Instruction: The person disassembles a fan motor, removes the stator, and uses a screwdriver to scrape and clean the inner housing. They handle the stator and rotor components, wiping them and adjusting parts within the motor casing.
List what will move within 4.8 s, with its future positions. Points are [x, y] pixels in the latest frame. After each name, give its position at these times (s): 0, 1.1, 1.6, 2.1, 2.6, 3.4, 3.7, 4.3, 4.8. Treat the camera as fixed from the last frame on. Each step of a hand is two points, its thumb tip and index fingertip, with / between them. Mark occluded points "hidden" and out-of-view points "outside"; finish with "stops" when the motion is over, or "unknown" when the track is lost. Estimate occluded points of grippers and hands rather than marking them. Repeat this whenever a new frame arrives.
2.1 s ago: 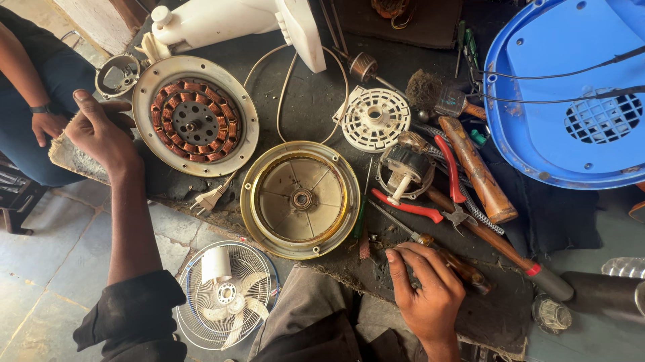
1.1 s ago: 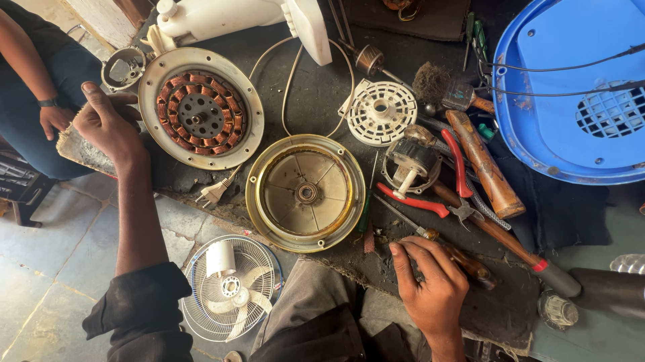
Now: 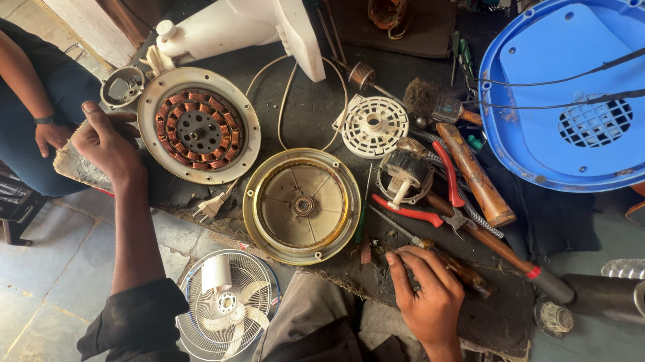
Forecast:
small green-handled screwdriver: [362, 220] [362, 220] [384, 242] [335, 219] [336, 223] [332, 228] [330, 233] [336, 239] [332, 238]
left hand: [84, 108]/[129, 120] [314, 212]/[317, 200] [314, 220]/[320, 199] [311, 220]/[318, 199] [312, 220]/[318, 199] [311, 221]/[317, 201] [313, 220]/[317, 201] [313, 219]/[306, 206] [312, 219]/[305, 208]
right hand: [391, 257]/[395, 254] [360, 242]/[369, 215] [396, 256]/[408, 241] [341, 231]/[340, 222] [346, 226]/[348, 220] [338, 236]/[341, 228] [332, 238]/[338, 232] [337, 246]/[343, 239] [330, 246]/[338, 238]

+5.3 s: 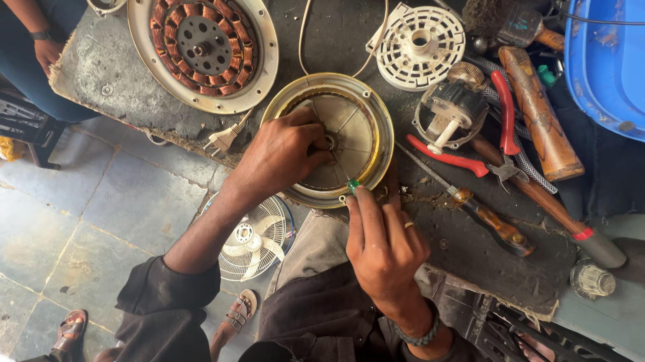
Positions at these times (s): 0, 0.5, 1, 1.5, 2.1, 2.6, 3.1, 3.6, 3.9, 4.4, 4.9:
small green-handled screwdriver: [354, 185] [351, 180] [350, 181] [388, 188] [442, 190] [433, 185] [429, 185] [438, 203] [434, 202] [428, 201] [426, 199]
left hand: [328, 158]/[321, 146] [329, 158]/[320, 147] [328, 157]/[323, 144] [332, 160]/[324, 146] [353, 164]/[351, 150] [349, 164]/[364, 149] [358, 154]/[359, 150] [357, 150]/[362, 149] [366, 150]/[360, 144] [357, 98]/[366, 120] [350, 82]/[371, 113]
right hand: [352, 195]/[361, 185] [348, 193]/[357, 184] [348, 193]/[355, 182] [393, 207]/[400, 197] [449, 197]/[454, 194] [432, 195]/[441, 185] [426, 197]/[436, 185] [425, 203]/[436, 193] [424, 207]/[434, 194] [417, 204]/[430, 189] [416, 204]/[428, 188]

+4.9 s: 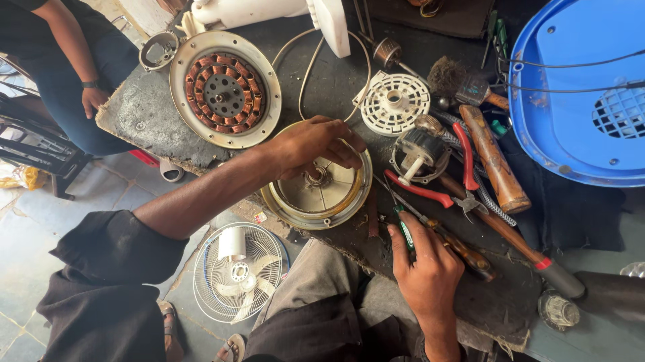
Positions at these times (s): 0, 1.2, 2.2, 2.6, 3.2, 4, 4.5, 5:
small green-handled screwdriver: [402, 223] [400, 220] [403, 222] [403, 222] [401, 220] [400, 218] [406, 205] [386, 216]
left hand: [341, 124]/[359, 150] [373, 156]/[374, 181] [366, 146]/[372, 170] [367, 98]/[375, 121] [354, 127]/[359, 164] [351, 127]/[354, 164] [354, 143]/[351, 164] [325, 191]/[327, 183]
right hand: [393, 228]/[404, 213] [392, 228]/[403, 210] [394, 226]/[404, 212] [393, 227]/[404, 212] [390, 226]/[400, 211] [388, 226]/[400, 210] [386, 230]/[398, 215] [377, 231]/[394, 213]

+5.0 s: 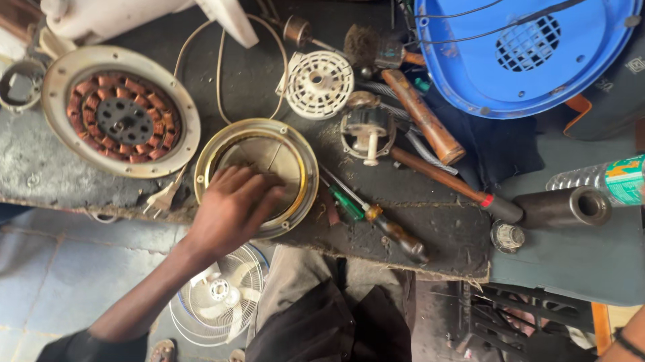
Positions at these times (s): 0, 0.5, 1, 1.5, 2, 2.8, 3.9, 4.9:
small green-handled screwdriver: [343, 199] [343, 199] [343, 199] [343, 199] [343, 199] [349, 196] [289, 199] [286, 216]
long screwdriver with amber-brown handle: [382, 221] [375, 227] [379, 229] [370, 215] [364, 204] [365, 198] stops
clear plastic bottle with green label: [613, 181] [491, 39] [369, 18] hidden hidden hidden hidden hidden
left hand: [275, 197]/[275, 187] [375, 263]/[403, 241] [382, 262]/[404, 246] [379, 243]/[397, 221] [267, 188]/[270, 181] [244, 182]/[247, 171] [231, 189]/[235, 177] [246, 192]/[257, 168]
right hand: [339, 219]/[349, 197] [333, 202]/[351, 176] [336, 90]/[359, 57] [383, 149]/[413, 93] [370, 221]/[365, 201] [344, 208]/[365, 196] [292, 209]/[292, 197] [289, 224]/[289, 211]

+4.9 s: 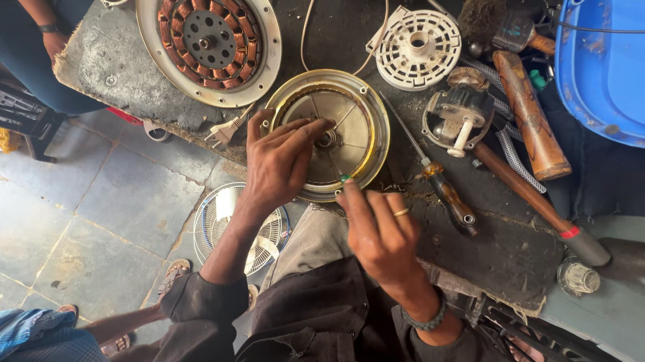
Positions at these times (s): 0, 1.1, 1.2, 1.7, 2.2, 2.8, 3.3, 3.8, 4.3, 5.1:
small green-handled screwdriver: [346, 179] [382, 160] [378, 157] [367, 157] [370, 157] [371, 160] [376, 161] [365, 159] [371, 158] [366, 173]
right hand: [344, 188]/[351, 175] [366, 162]/[365, 153] [371, 158]/[370, 151] [366, 158]/[366, 152] [367, 155]/[368, 152] [363, 156]/[362, 152] [371, 159]/[370, 152] [361, 164]/[363, 152] [369, 166]/[371, 151] [359, 178]/[371, 167]

